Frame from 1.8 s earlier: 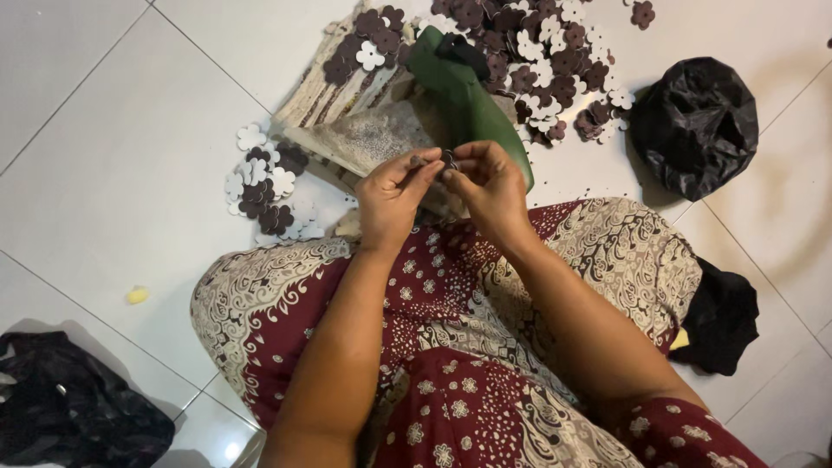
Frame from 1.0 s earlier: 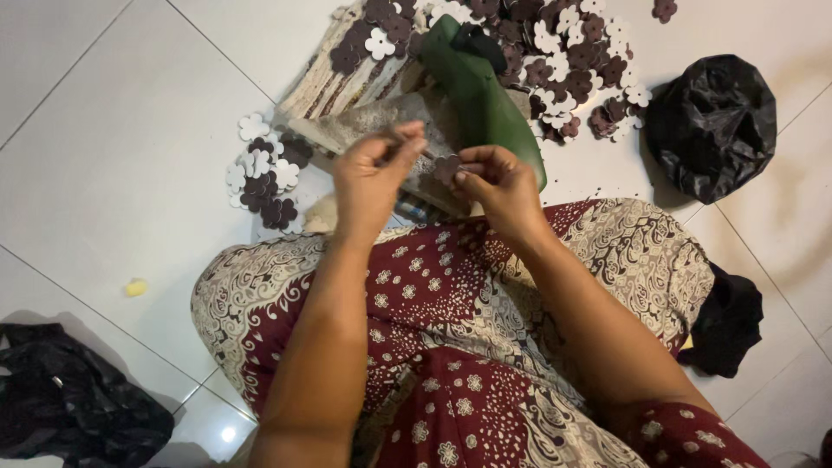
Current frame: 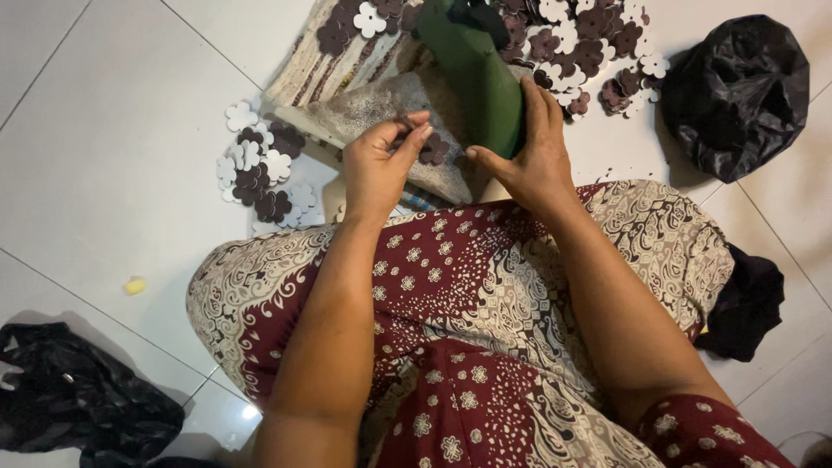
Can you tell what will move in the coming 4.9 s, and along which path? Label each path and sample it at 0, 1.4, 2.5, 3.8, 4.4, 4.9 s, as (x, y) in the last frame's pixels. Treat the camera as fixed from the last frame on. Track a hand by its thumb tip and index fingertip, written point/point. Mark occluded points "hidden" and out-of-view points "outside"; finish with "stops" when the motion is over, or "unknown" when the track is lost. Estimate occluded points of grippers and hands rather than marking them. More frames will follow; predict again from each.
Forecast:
green plastic shoe last: (481, 75) (467, 155) (471, 142) (473, 70) (467, 73) (467, 73)
long metal nail: (413, 126) hidden hidden (455, 148) (433, 120) (425, 111)
brown flower cutout: (434, 149) hidden hidden hidden (458, 129) (453, 127)
left hand: (427, 132)/(425, 118) (440, 142)/(442, 131) (443, 141)/(446, 127) (451, 149)/(456, 134) (440, 132)/(437, 116) (430, 119)/(431, 106)
right hand: (469, 155)/(531, 76) (499, 250)/(527, 160) (490, 243)/(531, 134) (472, 152)/(506, 89) (455, 146)/(481, 102) (458, 148)/(474, 113)

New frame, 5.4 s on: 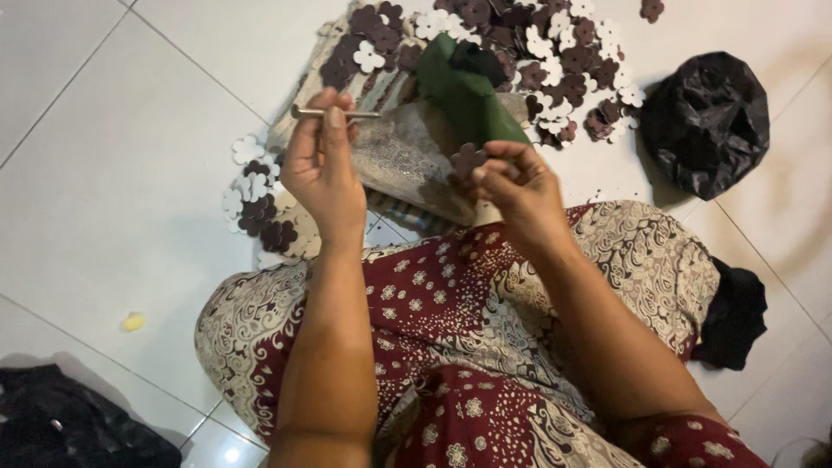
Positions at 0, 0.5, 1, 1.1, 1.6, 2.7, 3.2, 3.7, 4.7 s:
green plastic shoe last: (471, 101) (471, 101) (471, 101) (471, 101) (471, 101) (482, 121) (483, 122) (482, 117) (496, 191)
long metal nail: (335, 113) (174, 112) (253, 94) (255, 95) (381, 119) (433, 159) (440, 169) (452, 180) hidden
brown flower cutout: (468, 160) hidden hidden hidden (493, 211) (446, 194) (446, 194) (446, 194) hidden
left hand: (337, 119)/(335, 100) (174, 117)/(158, 92) (252, 97)/(240, 73) (254, 97)/(244, 76) (385, 122)/(385, 110) (438, 170)/(446, 156) (444, 180)/(450, 168) (448, 189)/(452, 174) (449, 185)/(452, 173)
right hand: (480, 177)/(488, 153) (398, 189)/(390, 162) (363, 244)/(359, 227) (360, 249)/(350, 234) (476, 204)/(471, 200) (506, 172)/(525, 137) (506, 172)/(527, 136) (476, 200)/(519, 116) (507, 270)/(540, 182)

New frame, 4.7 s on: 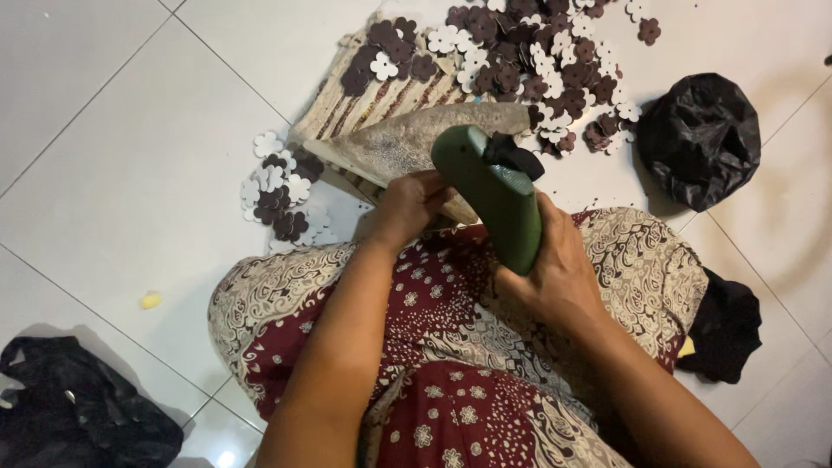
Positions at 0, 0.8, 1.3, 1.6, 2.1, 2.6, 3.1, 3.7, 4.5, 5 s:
green plastic shoe last: (494, 195) (734, 290) (508, 184) (727, 272) (761, 263) (518, 132) (488, 121) stops
long metal nail: hidden (463, 179) (465, 179) (466, 179) (469, 179) (461, 180) (453, 165) (445, 157) (425, 148) (409, 142)
brown flower cutout: hidden hidden hidden hidden hidden hidden (469, 175) (462, 179) (519, 128) hidden
left hand: (452, 192)/(455, 180) (464, 186)/(472, 173) (461, 186)/(464, 176) (465, 186)/(471, 171) (465, 188)/(475, 171) (459, 185)/(464, 169) (459, 172)/(463, 157) (457, 167)/(455, 157) (396, 112)/(391, 97) (429, 132)/(422, 112)
right hand: (504, 274)/(538, 192) (646, 362)/(689, 226) (519, 280)/(565, 191) (538, 291)/(597, 205) (669, 233)/(614, 225) (503, 214)/(564, 140) (483, 185)/(499, 159) (470, 184)/(483, 167) (529, 132)/(549, 98) (299, 205)/(278, 184)

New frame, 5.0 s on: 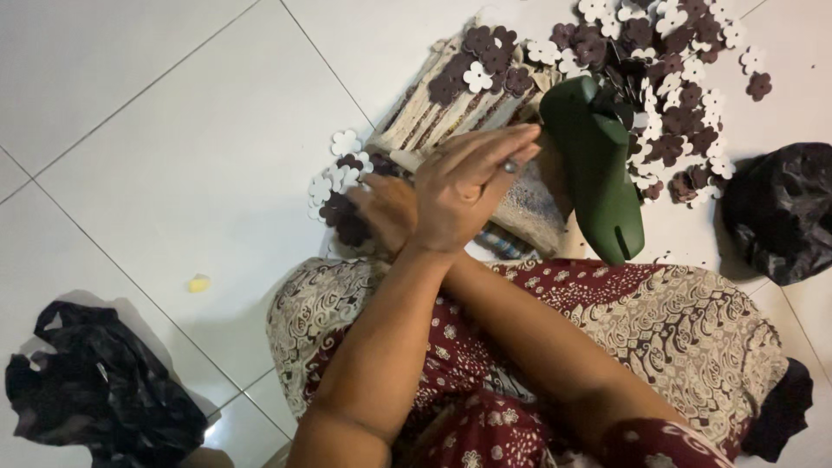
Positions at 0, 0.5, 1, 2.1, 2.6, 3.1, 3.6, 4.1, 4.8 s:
green plastic shoe last: (594, 166) (594, 166) (594, 166) (603, 163) (597, 219) (595, 204) (594, 188) stops
long metal nail: (511, 166) (446, 127) (478, 122) hidden hidden hidden (449, 184) (449, 185) (464, 196)
brown flower cutout: hidden hidden (540, 215) (528, 228) stops
triangular grey stone slab: (520, 202) (520, 202) (520, 202) (527, 186) (541, 202) (555, 206) (535, 216) stops
folded striped cloth: (435, 117) (435, 117) (435, 117) (446, 107) (476, 99) (485, 99) (479, 86) stops
left hand: (534, 160)/(535, 138) (468, 119)/(464, 99) (486, 128)/(494, 115) (432, 136)/(434, 143) (451, 110)/(447, 123) (468, 100)/(468, 104) (445, 181)/(454, 177) (454, 185)/(460, 177) (468, 204)/(469, 208)
right hand: (357, 202)/(340, 177) (376, 233)/(373, 204) (540, 220)/(531, 212) (558, 248)/(609, 185) (550, 298)/(593, 232) (552, 281)/(596, 220) (546, 253)/(602, 198) stops

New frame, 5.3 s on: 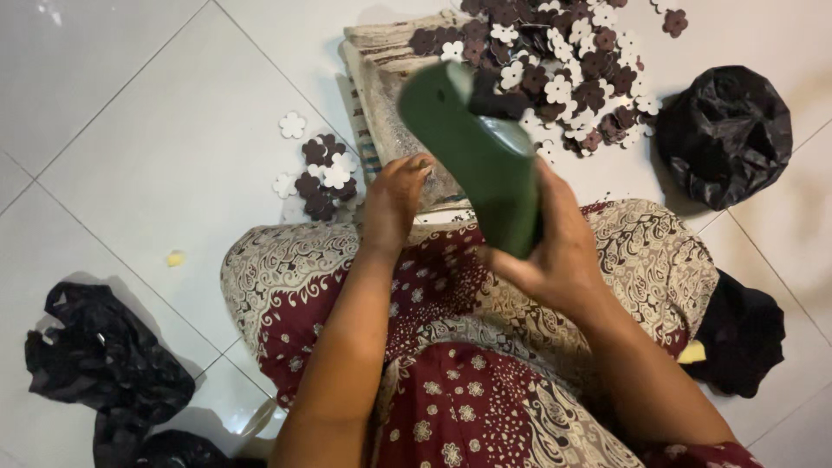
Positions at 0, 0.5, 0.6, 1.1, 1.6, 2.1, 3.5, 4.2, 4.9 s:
green plastic shoe last: (478, 159) (452, 173) (453, 173) (485, 150) (452, 180) (478, 172) (457, 185) (479, 139) (479, 139)
long metal nail: (424, 164) (428, 162) (429, 162) (433, 160) (432, 162) (430, 164) hidden (428, 163) (381, 159)
brown flower cutout: hidden hidden hidden hidden hidden hidden hidden (449, 171) (456, 188)
left hand: (428, 169)/(431, 156) (427, 173)/(433, 160) (426, 173)/(432, 161) (436, 163)/(437, 184) (428, 177)/(428, 173) (437, 170)/(430, 183) (434, 180)/(439, 166) (435, 166)/(437, 158) (391, 158)/(395, 153)
right hand: (492, 256)/(539, 161) (477, 256)/(512, 164) (473, 255)/(512, 163) (498, 269)/(531, 195) (477, 262)/(510, 169) (487, 265)/(504, 205) (490, 267)/(518, 183) (452, 197)/(475, 157) (457, 195)/(464, 168)

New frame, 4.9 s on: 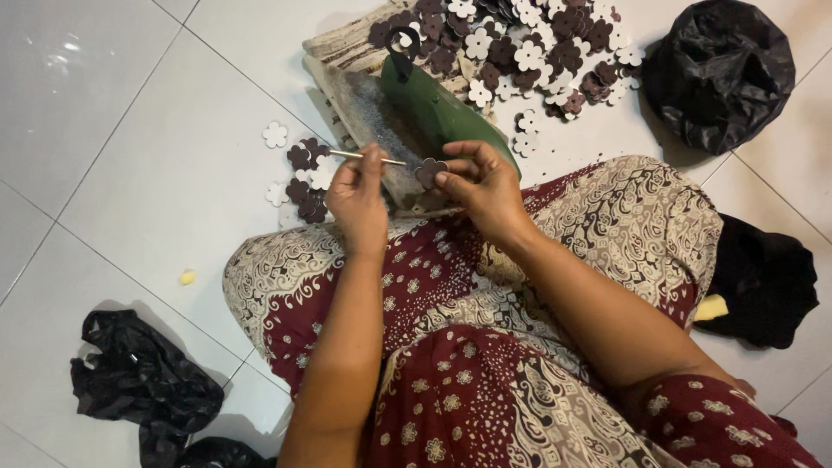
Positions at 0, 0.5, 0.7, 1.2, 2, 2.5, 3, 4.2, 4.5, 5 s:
green plastic shoe last: (445, 117) (445, 117) (445, 117) (445, 117) (445, 117) (428, 114) (444, 131) (444, 131) (444, 131) (432, 124)
long metal nail: (364, 156) (325, 142) (294, 141) (301, 142) (345, 132) (369, 142) (360, 152) (349, 163) stops
brown flower cutout: (430, 173) (505, 81) hidden hidden hidden hidden hidden hidden hidden hidden
triangular grey stone slab: (377, 120) (377, 120) (377, 120) (377, 120) (377, 120) (378, 134) (377, 136) (374, 153) stops
pile of brown and white flower cutouts: (533, 45) (533, 45) (533, 45) (533, 45) (533, 45) (533, 45) (533, 45) (520, 8) stops
left hand: (374, 154)/(378, 149) (338, 144)/(310, 121) (297, 138)/(283, 121) (301, 138)/(291, 125) (350, 129)/(346, 110) (378, 142)/(379, 135) (368, 156)/(368, 149) (355, 168)/(358, 163) (356, 167)/(359, 161) (358, 163)/(360, 156)
right hand: (443, 180)/(447, 153) (507, 100)/(535, 51) (439, 168)/(436, 172) (335, 197)/(335, 182) (425, 161)/(428, 149) (451, 174)/(477, 113) (516, 160)/(565, 101) (474, 94)/(480, 58) (422, 87)/(403, 55) (453, 151)/(477, 96)

